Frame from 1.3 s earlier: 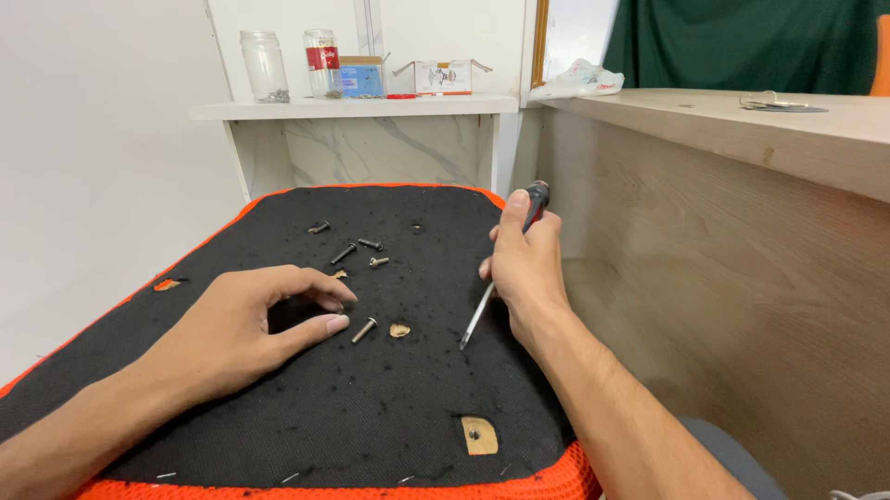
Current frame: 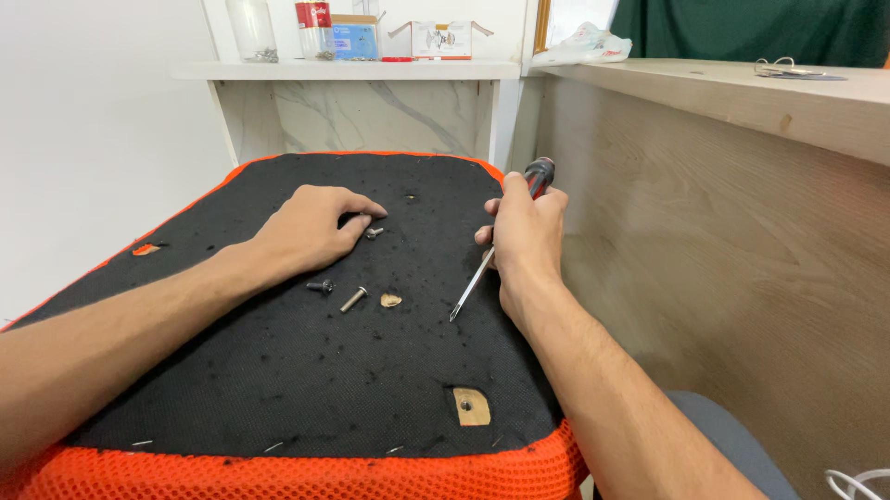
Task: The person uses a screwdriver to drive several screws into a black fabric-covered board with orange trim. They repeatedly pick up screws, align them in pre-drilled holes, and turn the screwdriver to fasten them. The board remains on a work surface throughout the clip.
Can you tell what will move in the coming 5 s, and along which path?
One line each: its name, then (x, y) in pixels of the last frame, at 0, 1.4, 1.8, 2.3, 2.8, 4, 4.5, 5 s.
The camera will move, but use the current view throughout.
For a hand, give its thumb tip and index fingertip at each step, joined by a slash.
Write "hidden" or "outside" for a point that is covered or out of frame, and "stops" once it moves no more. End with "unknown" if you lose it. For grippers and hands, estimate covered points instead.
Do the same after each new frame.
red and black screwdriver: (503, 233) (503, 233) (515, 233) (518, 235) (520, 235) (493, 185) (497, 181) (470, 141)
short silver screw: (374, 232) (392, 236) (393, 213) (412, 290) (336, 238) (402, 292) stops
left hand: (366, 219)/(381, 211) (383, 242)/(390, 233) (386, 212)/(374, 210) (402, 297)/(434, 294) (339, 241)/(356, 217) (403, 303)/(402, 283) (399, 307)/(409, 289) (399, 311)/(411, 292)
right hand: (513, 178)/(518, 191) (510, 180)/(517, 192) (535, 187)/(527, 199) (540, 186)/(534, 199) (553, 186)/(547, 203) (498, 149)/(581, 87) (502, 145)/(569, 43) (462, 106)/outside

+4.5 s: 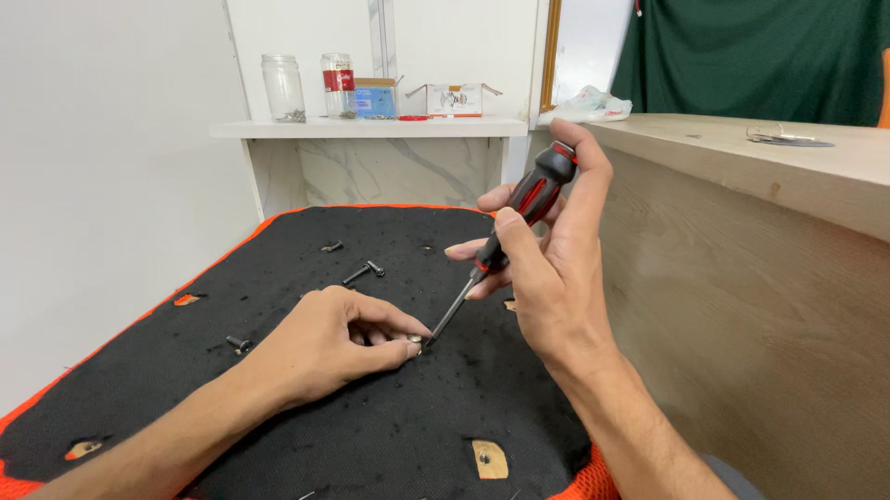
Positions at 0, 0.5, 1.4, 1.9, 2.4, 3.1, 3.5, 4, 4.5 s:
red and black screwdriver: (503, 240) (480, 207) (451, 233) (454, 227) (441, 232) (466, 235) (469, 235) (461, 236) (454, 238)
left hand: (413, 351)/(422, 334) (412, 355)/(423, 337) (412, 361)/(416, 337) (414, 357)/(416, 343) (420, 352)/(410, 346) (410, 353)/(410, 345) (385, 371)/(404, 347) stops
right hand: (508, 211)/(563, 126) (473, 179)/(527, 81) (425, 212)/(466, 106) (428, 205)/(470, 104) (410, 214)/(452, 97) (453, 224)/(502, 115) (459, 218)/(507, 119) (448, 226)/(500, 125) (444, 221)/(490, 116)

